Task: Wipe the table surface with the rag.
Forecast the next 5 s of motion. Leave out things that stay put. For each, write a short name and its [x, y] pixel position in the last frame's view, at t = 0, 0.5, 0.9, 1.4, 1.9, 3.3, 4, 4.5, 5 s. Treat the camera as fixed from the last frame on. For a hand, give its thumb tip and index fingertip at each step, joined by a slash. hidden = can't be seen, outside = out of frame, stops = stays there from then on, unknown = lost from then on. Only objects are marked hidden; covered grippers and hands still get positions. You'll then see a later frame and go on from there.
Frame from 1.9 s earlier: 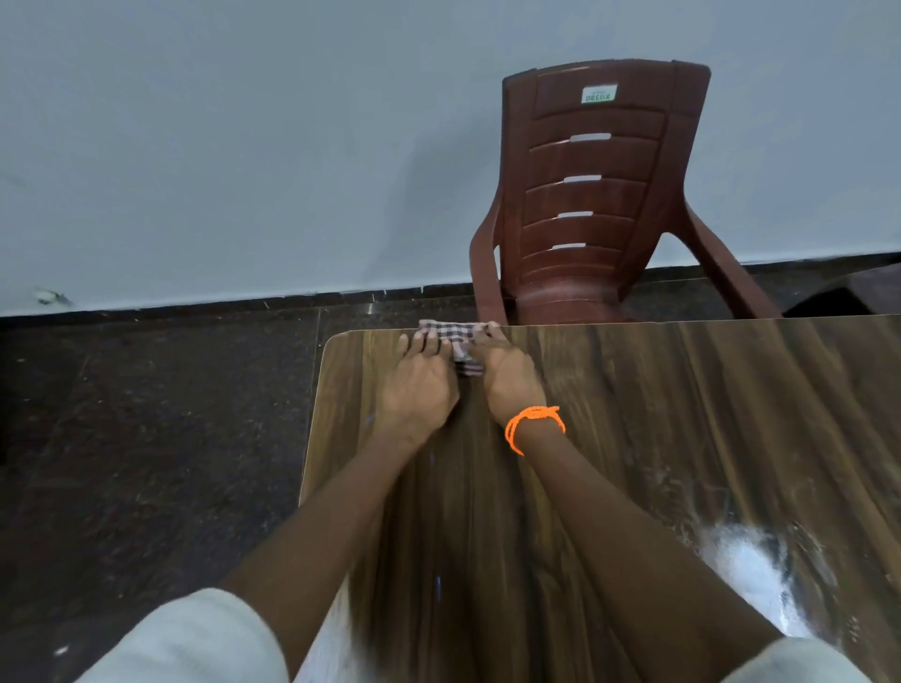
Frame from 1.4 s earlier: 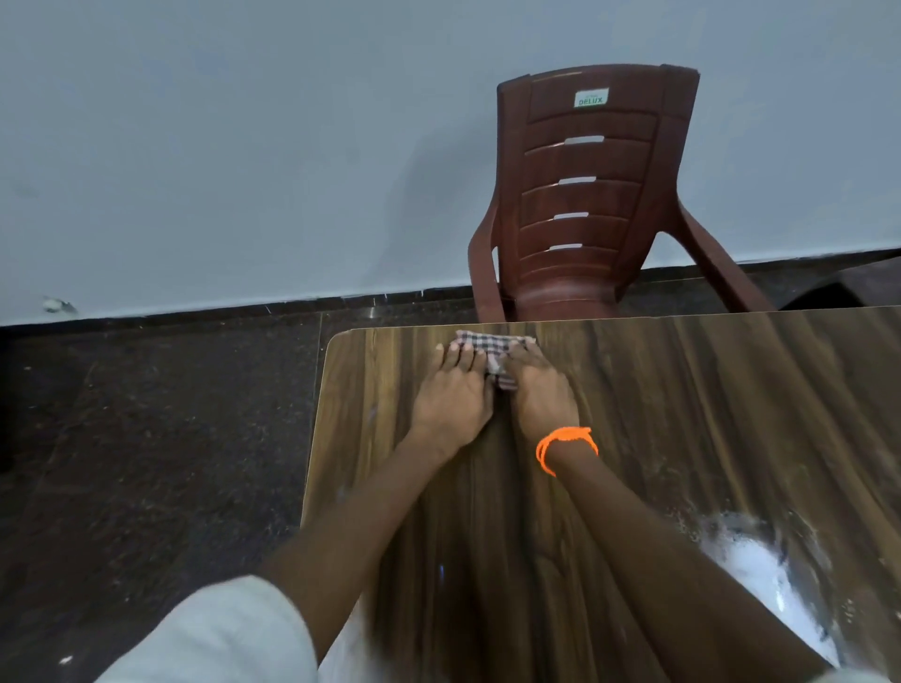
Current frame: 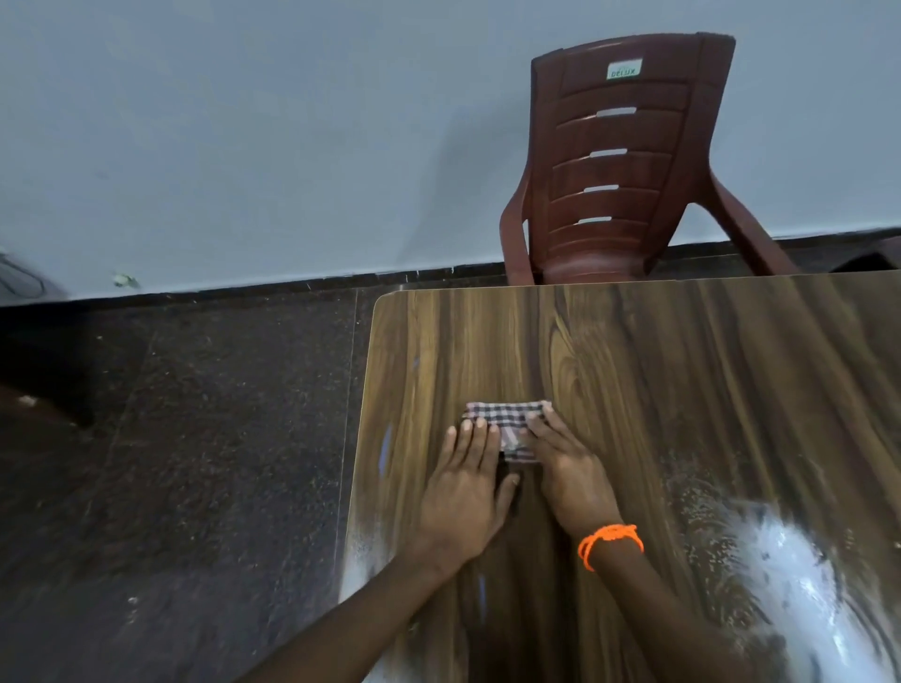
folded checkered rag: [507, 430] [461, 441] [523, 473] [471, 529] [512, 495] outside outside outside outside
left hand: [512, 474]/[490, 429] [470, 481]/[442, 441] [542, 525]/[499, 469] [486, 591]/[451, 528] [518, 540]/[487, 486] outside outside outside outside
right hand: [549, 463]/[525, 433] [497, 472]/[478, 443] [563, 503]/[541, 474] [509, 573]/[490, 533] [544, 530]/[528, 500] outside outside outside outside

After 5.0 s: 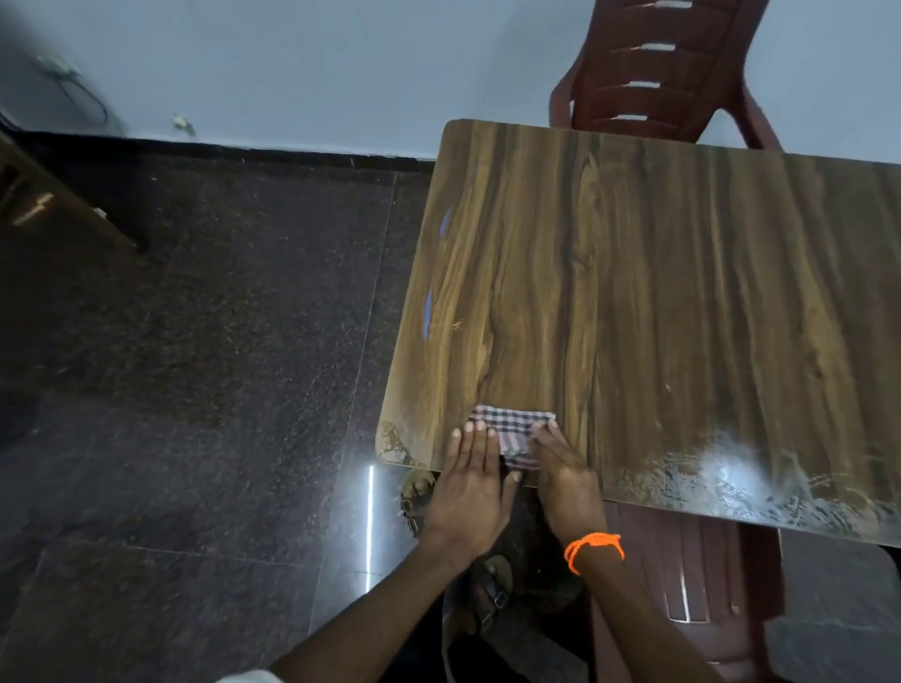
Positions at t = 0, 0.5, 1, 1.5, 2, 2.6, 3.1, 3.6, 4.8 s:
folded checkered rag: [512, 434] [421, 455] [426, 410] [429, 437] [405, 366] [441, 315] [452, 336] [432, 288] [481, 258]
left hand: [513, 471]/[485, 434] [420, 498]/[401, 468] [434, 436]/[401, 411] [439, 471]/[409, 435] [403, 397]/[390, 377] [440, 342]/[425, 316] [445, 370]/[437, 343] [424, 316]/[417, 297] [471, 279]/[467, 255]
right hand: [549, 474]/[528, 440] [450, 491]/[437, 464] [459, 433]/[444, 414] [470, 464]/[450, 440] [433, 396]/[423, 374] [468, 343]/[460, 320] [469, 366]/[470, 339] [445, 320]/[444, 296] [491, 286]/[497, 267]

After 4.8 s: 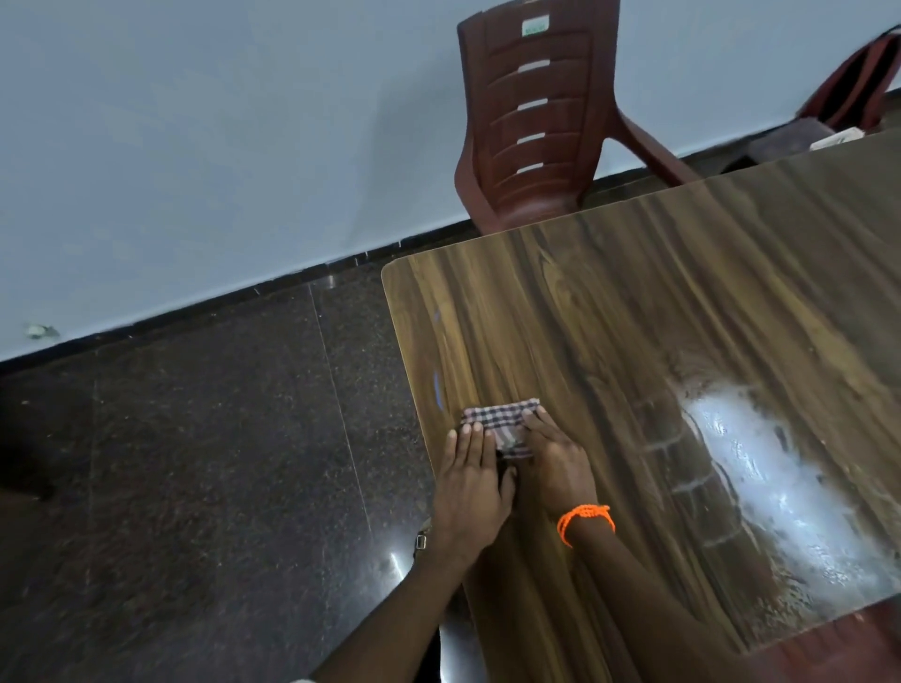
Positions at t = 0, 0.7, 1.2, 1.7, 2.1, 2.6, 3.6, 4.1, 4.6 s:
folded checkered rag: [503, 430] [463, 408] [422, 370] [467, 330] [413, 331] [460, 308] [435, 266] [405, 287] [429, 362]
left hand: [509, 466]/[483, 429] [478, 451]/[451, 419] [431, 405]/[411, 384] [467, 361]/[451, 327] [412, 371]/[400, 347] [460, 336]/[446, 310] [432, 283]/[422, 266] [409, 310]/[394, 289] [436, 392]/[414, 366]
right hand: [528, 457]/[522, 430] [492, 430]/[480, 412] [446, 390]/[435, 372] [496, 354]/[478, 331] [434, 344]/[420, 327] [487, 329]/[472, 309] [458, 283]/[448, 268] [428, 300]/[417, 291] [461, 376]/[443, 362]

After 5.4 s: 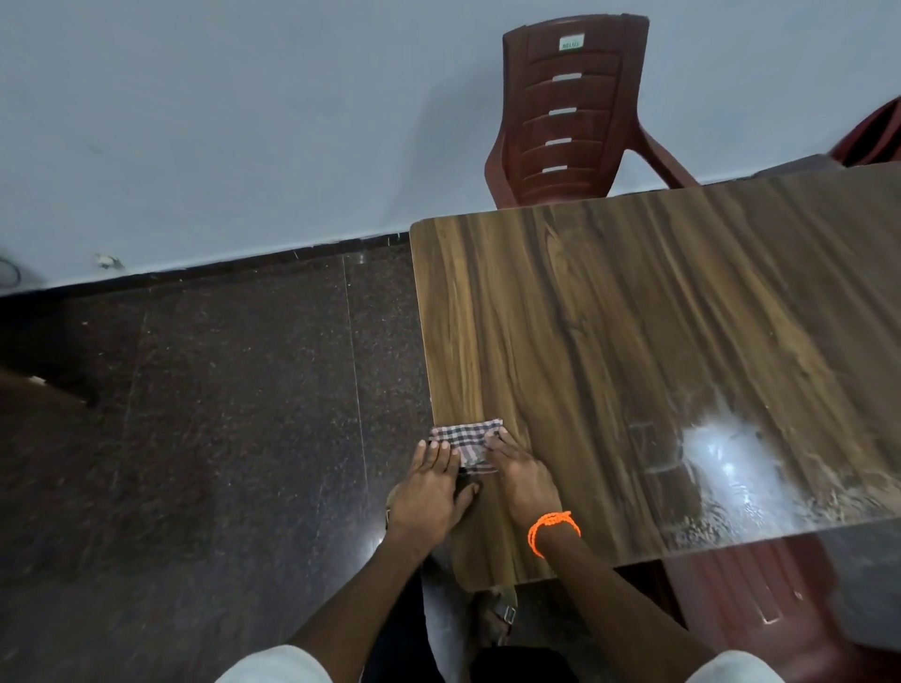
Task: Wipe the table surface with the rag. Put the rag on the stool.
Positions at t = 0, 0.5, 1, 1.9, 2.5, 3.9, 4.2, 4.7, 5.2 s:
folded checkered rag: [469, 446] [486, 532] [487, 560] outside outside hidden hidden outside outside
left hand: [476, 480]/[453, 445] [479, 571]/[474, 523] [462, 530]/[445, 534] outside outside unknown
right hand: [501, 462]/[481, 444] [522, 585]/[504, 541] [527, 585]/[534, 599] outside outside unknown

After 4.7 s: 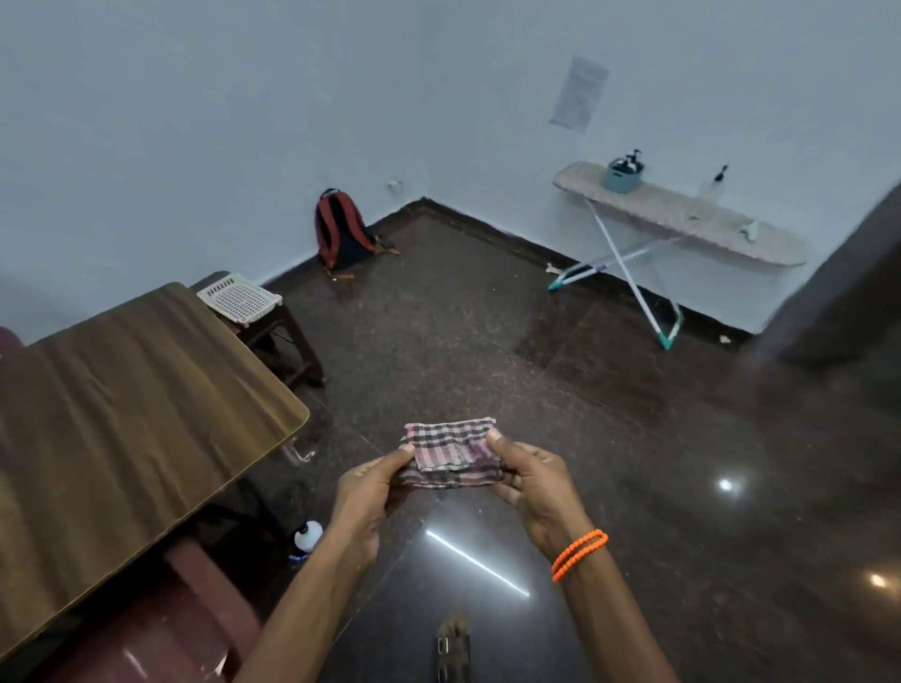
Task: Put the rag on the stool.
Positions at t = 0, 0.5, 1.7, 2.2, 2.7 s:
folded checkered rag: [450, 453] [400, 313] [275, 210] [235, 222] [234, 269]
left hand: [412, 452]/[420, 459] [372, 317]/[381, 320] [259, 219]/[262, 221] [223, 231]/[227, 226] [221, 275]/[224, 279]
right hand: [486, 440]/[482, 452] [422, 296]/[419, 310] [285, 194]/[290, 206] [244, 216]/[249, 219] [243, 263]/[247, 265]

